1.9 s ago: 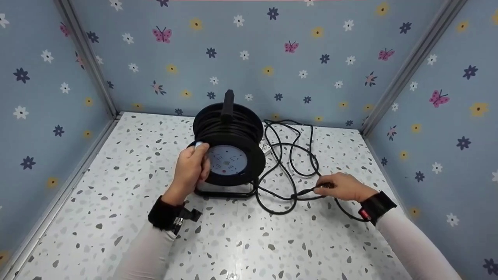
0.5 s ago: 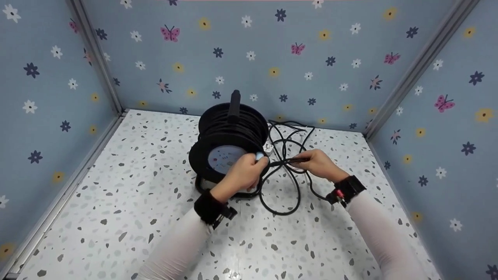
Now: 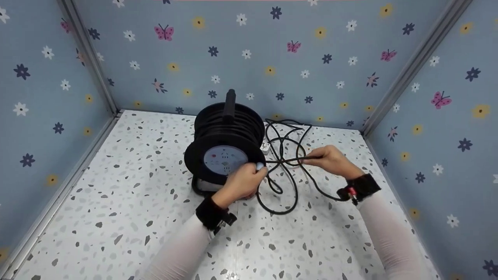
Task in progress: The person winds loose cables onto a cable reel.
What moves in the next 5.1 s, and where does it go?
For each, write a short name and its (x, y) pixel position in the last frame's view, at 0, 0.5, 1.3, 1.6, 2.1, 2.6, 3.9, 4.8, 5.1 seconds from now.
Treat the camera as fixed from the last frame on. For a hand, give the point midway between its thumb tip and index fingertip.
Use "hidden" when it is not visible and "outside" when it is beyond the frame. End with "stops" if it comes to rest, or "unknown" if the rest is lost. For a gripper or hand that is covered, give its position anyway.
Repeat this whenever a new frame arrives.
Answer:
black cable with white plug: (285, 162) (298, 162) (296, 164) (291, 162) (288, 161) (287, 162) (283, 153) (283, 163) (284, 166)
left hand: (256, 171) (256, 176) (232, 188) (214, 187) (204, 180) (187, 163) (220, 149) (228, 151) (235, 153)
right hand: (301, 158) (372, 148) (346, 155) (328, 155) (317, 157) (299, 161) (257, 166) (286, 173) (289, 176)

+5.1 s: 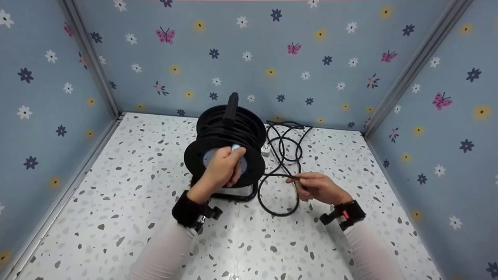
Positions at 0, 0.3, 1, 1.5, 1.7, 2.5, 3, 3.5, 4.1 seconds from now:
black cable with white plug: (285, 167) (283, 166) (284, 164) (283, 165) (285, 165) (291, 172) (292, 169) stops
left hand: (236, 155) (245, 161) (255, 171) (252, 187) (247, 188) (233, 190) (226, 189) (225, 189) (217, 189)
right hand: (290, 177) (284, 179) (286, 182) (285, 178) (289, 176) (299, 173) (303, 172) stops

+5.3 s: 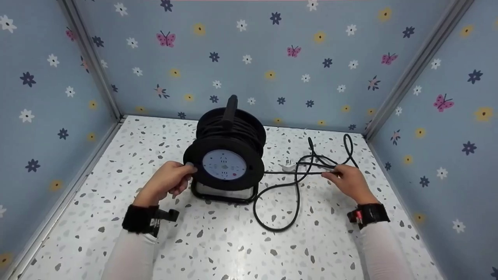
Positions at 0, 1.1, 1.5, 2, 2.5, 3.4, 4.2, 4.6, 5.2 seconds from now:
black cable with white plug: (300, 173) (296, 172) (295, 164) (305, 177) (305, 176) (312, 186) (325, 188) (324, 175) (321, 178)
left hand: (186, 172) (226, 155) (251, 172) (255, 177) (255, 180) (252, 188) (218, 192) (204, 186) (191, 177)
right hand: (324, 175) (285, 175) (277, 171) (306, 168) (330, 164) (321, 160) (325, 159) (338, 160) (326, 161)

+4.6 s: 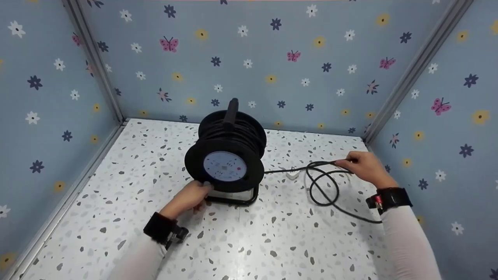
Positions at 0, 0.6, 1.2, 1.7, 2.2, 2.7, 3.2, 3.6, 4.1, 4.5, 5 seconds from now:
black cable with white plug: (324, 177) (320, 180) (310, 189) (307, 190) (309, 187) (322, 175) (333, 175) (332, 176) (310, 171) (300, 177) (310, 176)
left hand: (205, 188) (192, 178) (196, 154) (218, 152) (235, 157) (238, 158) (240, 159) (250, 166) (248, 192) (234, 195) (213, 193)
right hand: (337, 162) (326, 164) (295, 165) (281, 166) (294, 166) (323, 166) (361, 159) (357, 158) (315, 163) (301, 166) (315, 166)

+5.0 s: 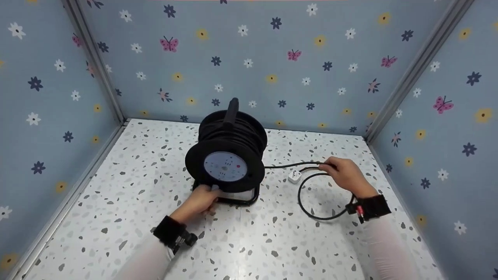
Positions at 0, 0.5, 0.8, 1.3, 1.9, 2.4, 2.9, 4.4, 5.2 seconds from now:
black cable with white plug: (311, 176) (330, 171) (331, 168) (327, 169) (302, 163) (296, 163) (291, 166) (335, 162) (323, 159)
left hand: (214, 193) (199, 185) (192, 176) (193, 159) (212, 154) (225, 156) (239, 160) (253, 169) (250, 190)
right hand: (317, 165) (335, 165) (346, 166) (331, 164) (307, 162) (297, 163) (285, 165) (351, 162) (322, 160)

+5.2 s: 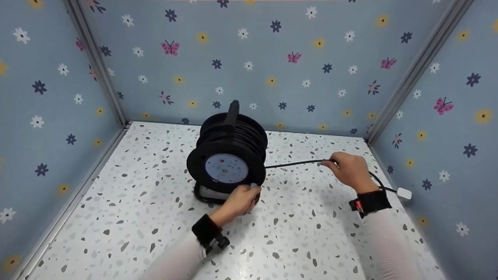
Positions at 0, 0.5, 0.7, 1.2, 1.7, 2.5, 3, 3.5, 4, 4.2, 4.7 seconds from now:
black cable with white plug: (324, 161) (341, 175) (335, 179) (337, 191) (319, 162) (304, 163) (297, 166) (292, 169) (299, 163) stops
left hand: (251, 191) (233, 197) (226, 197) (211, 193) (204, 191) (188, 174) (192, 163) (201, 156) (210, 154) (212, 155) (219, 157)
right hand: (322, 161) (298, 168) (290, 170) (291, 172) (326, 166) (316, 166) (299, 169) (292, 171) (310, 167) (314, 165) (308, 166)

